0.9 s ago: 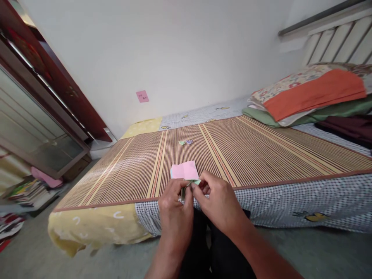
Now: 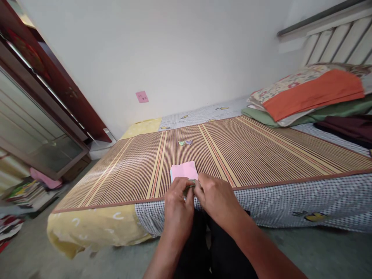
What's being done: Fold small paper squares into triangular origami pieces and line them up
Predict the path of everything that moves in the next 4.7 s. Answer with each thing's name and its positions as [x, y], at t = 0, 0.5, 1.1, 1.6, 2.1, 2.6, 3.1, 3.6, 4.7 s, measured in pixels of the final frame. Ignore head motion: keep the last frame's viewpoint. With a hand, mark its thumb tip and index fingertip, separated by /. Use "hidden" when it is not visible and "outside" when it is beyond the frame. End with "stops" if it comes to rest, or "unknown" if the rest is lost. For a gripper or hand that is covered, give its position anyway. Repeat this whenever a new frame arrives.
green folded origami piece: [193, 184] [193, 185] [194, 186] [191, 191] [187, 195] [186, 192] [187, 195] [190, 187] [186, 185]
left hand: [192, 187]/[199, 187] [189, 186]/[195, 188] [187, 186]/[177, 171] [186, 192]/[189, 181] [185, 188]/[191, 186] [181, 184]/[192, 180] [183, 180]/[197, 175] [198, 190]/[196, 189] [179, 178]/[189, 174]
right hand: [199, 182]/[199, 189] [198, 187]/[199, 193] [202, 181]/[203, 190] [199, 185]/[201, 196] [194, 190]/[187, 189] [193, 187]/[191, 193] [193, 189]/[192, 196] [194, 187]/[191, 191] [196, 181]/[189, 179]

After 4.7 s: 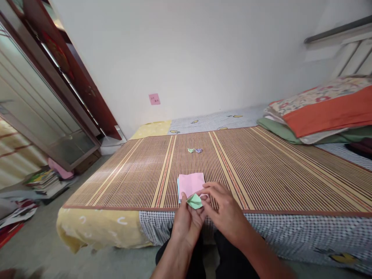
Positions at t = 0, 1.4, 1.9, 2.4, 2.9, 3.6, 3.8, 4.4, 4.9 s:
green folded origami piece: [195, 201] [207, 152] [207, 152] [207, 152] [206, 148] stops
pink paper square: [191, 184] [191, 184] [191, 184] [191, 184] [191, 184] [191, 189] [191, 185] [198, 152] [198, 157]
left hand: [187, 191]/[198, 188] [169, 163]/[171, 159] [171, 164]/[173, 160] [170, 164]/[172, 159] [161, 162]/[163, 159] [158, 162]/[160, 159] [161, 162]/[162, 160] [179, 160]/[182, 161] [184, 162]/[186, 166]
right hand: [207, 198]/[199, 195] [206, 148]/[207, 144] [206, 150]/[207, 147] [206, 149]/[206, 146] [207, 156]/[207, 159] [189, 202]/[188, 197] [190, 192]/[189, 198] [199, 154]/[199, 160] [201, 158]/[204, 166]

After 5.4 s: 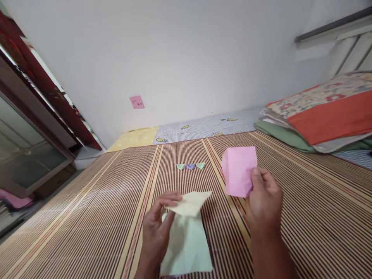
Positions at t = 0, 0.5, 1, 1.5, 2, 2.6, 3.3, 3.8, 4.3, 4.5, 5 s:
pink paper square: [239, 171] [237, 172] [236, 171] [236, 170] [236, 171] [224, 175] [190, 187] [186, 188] [179, 181] [182, 189] [185, 191]
pale yellow paper square: [189, 204] [188, 238] [185, 231] [188, 236] [186, 246] [188, 238] stops
left hand: [176, 208]/[176, 209] [173, 228]/[180, 219] [239, 268]/[233, 257] [183, 202]/[177, 207] [195, 211]/[192, 216] [193, 214]/[194, 201] [176, 185]/[179, 186] [171, 190]/[172, 198] [173, 185]/[167, 181] [179, 187]/[180, 190] [190, 193]/[188, 198]
right hand: [252, 168]/[248, 172] [252, 167]/[248, 172] [251, 167]/[248, 171] [252, 167]/[248, 171] [252, 166]/[247, 170] [238, 169]/[235, 172] [207, 181]/[208, 187] [202, 186]/[203, 189] [196, 183]/[202, 175] [193, 185]/[198, 173] [192, 187]/[194, 188]

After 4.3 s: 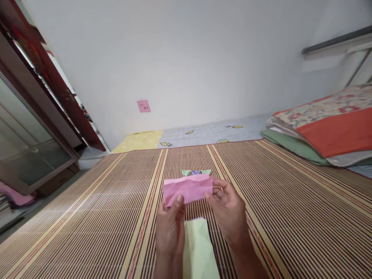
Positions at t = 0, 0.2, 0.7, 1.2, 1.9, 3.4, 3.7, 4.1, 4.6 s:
pink paper square: [188, 189] [192, 197] [194, 199] [207, 218] [185, 196] [183, 189] [186, 189] [184, 189] [202, 198]
left hand: [182, 192]/[175, 187] [188, 195]/[188, 198] [199, 202]/[196, 207] [208, 215]/[205, 222] [185, 196]/[186, 201] [186, 194]/[187, 194] [193, 195]/[194, 194] [193, 196]/[190, 194] [206, 205]/[203, 191]
right hand: [206, 192]/[211, 183] [202, 194]/[206, 181] [202, 196]/[202, 197] [204, 198]/[207, 205] [207, 212]/[190, 204] [203, 198]/[201, 202] [205, 194]/[207, 203] [207, 193]/[211, 194] [206, 199]/[208, 201]

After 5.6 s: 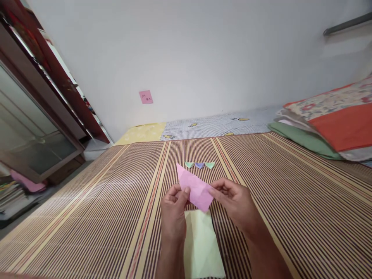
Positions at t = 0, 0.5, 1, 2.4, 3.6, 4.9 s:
pink paper square: [195, 190] [198, 192] [212, 217] [189, 189] [215, 212] [206, 192]
left hand: [190, 186]/[188, 188] [194, 189]/[194, 189] [211, 201]/[212, 208] [187, 190]/[195, 195] [216, 209]/[212, 217] [196, 188]/[202, 199]
right hand: [209, 187]/[209, 190] [208, 187]/[207, 182] [203, 195]/[202, 198] [201, 193]/[200, 201] [210, 192]/[211, 199] [206, 190]/[205, 191]

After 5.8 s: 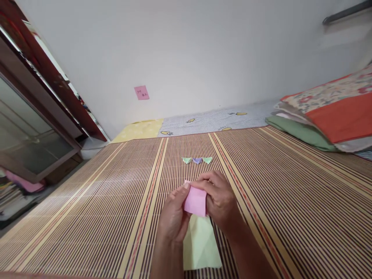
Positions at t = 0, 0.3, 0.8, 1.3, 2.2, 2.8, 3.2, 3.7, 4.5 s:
pink paper square: [196, 200] [191, 192] [201, 189] [195, 189] [193, 187] [203, 197] [197, 193] [208, 198] [201, 200]
left hand: [195, 184]/[195, 186] [186, 180]/[189, 178] [201, 187]/[200, 196] [188, 181]/[190, 185] [191, 182]/[193, 180] [193, 184]/[194, 195] [200, 189]/[196, 195] [201, 190]/[201, 204] [192, 192]/[200, 190]
right hand: [200, 184]/[188, 185] [204, 180]/[197, 174] [204, 179]/[206, 185] [196, 186]/[199, 189] [205, 186]/[208, 193] [200, 188]/[202, 194] [204, 184]/[207, 192] [209, 179]/[210, 190] [202, 186]/[209, 197]

